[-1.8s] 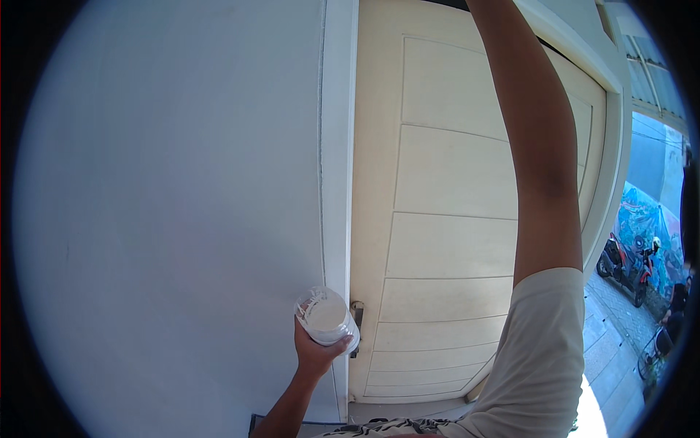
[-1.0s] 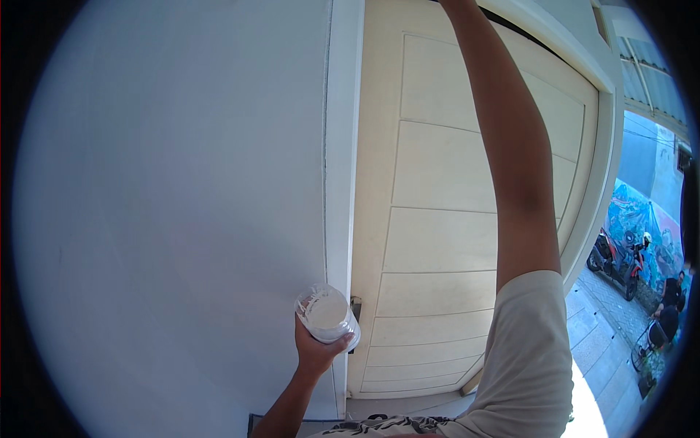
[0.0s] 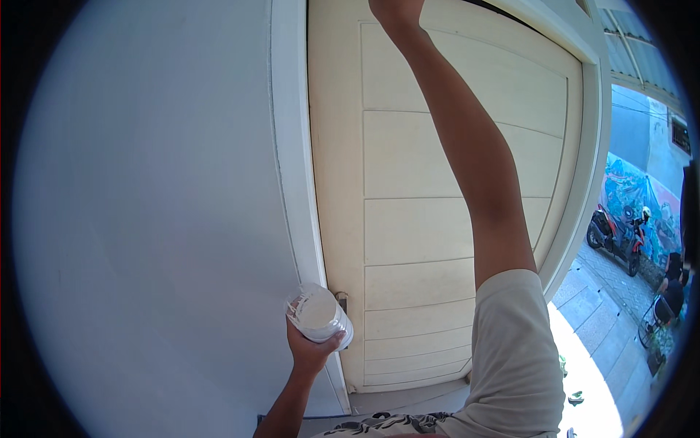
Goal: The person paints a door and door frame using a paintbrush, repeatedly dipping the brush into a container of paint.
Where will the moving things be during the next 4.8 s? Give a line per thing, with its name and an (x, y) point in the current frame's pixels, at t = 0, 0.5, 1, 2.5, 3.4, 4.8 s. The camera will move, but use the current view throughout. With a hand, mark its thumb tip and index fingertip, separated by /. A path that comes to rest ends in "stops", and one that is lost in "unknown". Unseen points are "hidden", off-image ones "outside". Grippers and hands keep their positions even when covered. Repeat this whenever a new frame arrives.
clear plastic container of white paint: (319, 314) (317, 315) (320, 319) (420, 399) (491, 415) (494, 408)
paintbrush: (531, 10) (548, 22) hidden (505, 398) (531, 413) (526, 407)
left hand: (340, 335)/(305, 301) (341, 335)/(304, 301) (341, 341)/(310, 302) (414, 426)/(427, 381) (481, 437)/(499, 390) (486, 429)/(499, 385)
right hand: outside (545, 16)/(545, 19) outside (528, 405)/(527, 401) (528, 413)/(533, 408) (528, 407)/(532, 402)

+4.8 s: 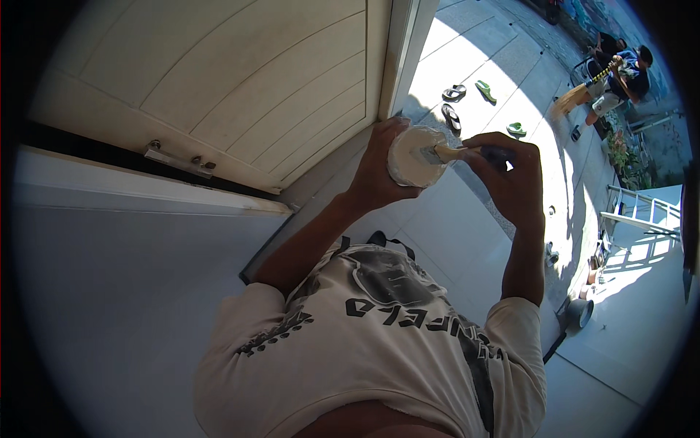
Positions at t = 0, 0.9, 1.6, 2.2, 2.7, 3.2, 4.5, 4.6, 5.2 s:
clear plastic container of white paint: (417, 158) (423, 137) (393, 49) (372, 12) (363, 7) (341, 7) outside (300, 0) (297, 1)
paintbrush: (459, 154) (465, 136) (422, 43) outside outside outside hidden hidden hidden
left hand: (423, 188)/(407, 125) (430, 164)/(413, 109) (401, 76)/(383, 25) (384, 37)/outside (385, 27)/outside (370, 23)/outside (335, 8)/outside (329, 9)/outside (324, 9)/outside
right hand: (463, 155)/(466, 146) (465, 140)/(467, 130) (426, 47)/(426, 42) outside outside outside unknown

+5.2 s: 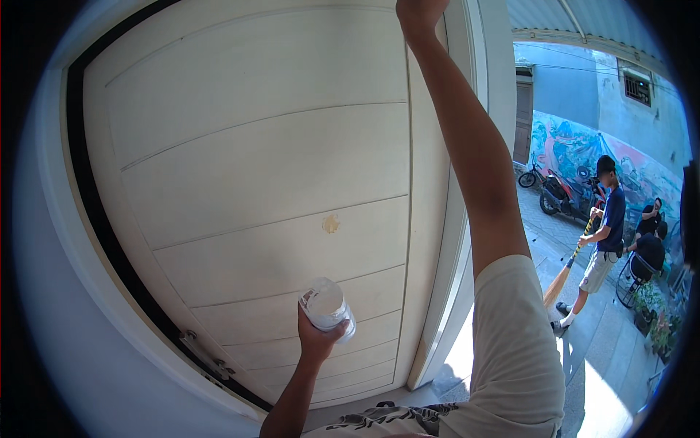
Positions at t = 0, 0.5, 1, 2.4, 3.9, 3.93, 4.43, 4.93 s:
clear plastic container of white paint: (327, 308) (326, 305) hidden (290, 306) (322, 307) (325, 307) (334, 306) (338, 304)
paintbrush: hidden hidden outside hidden hidden hidden (489, 2) (488, 5)

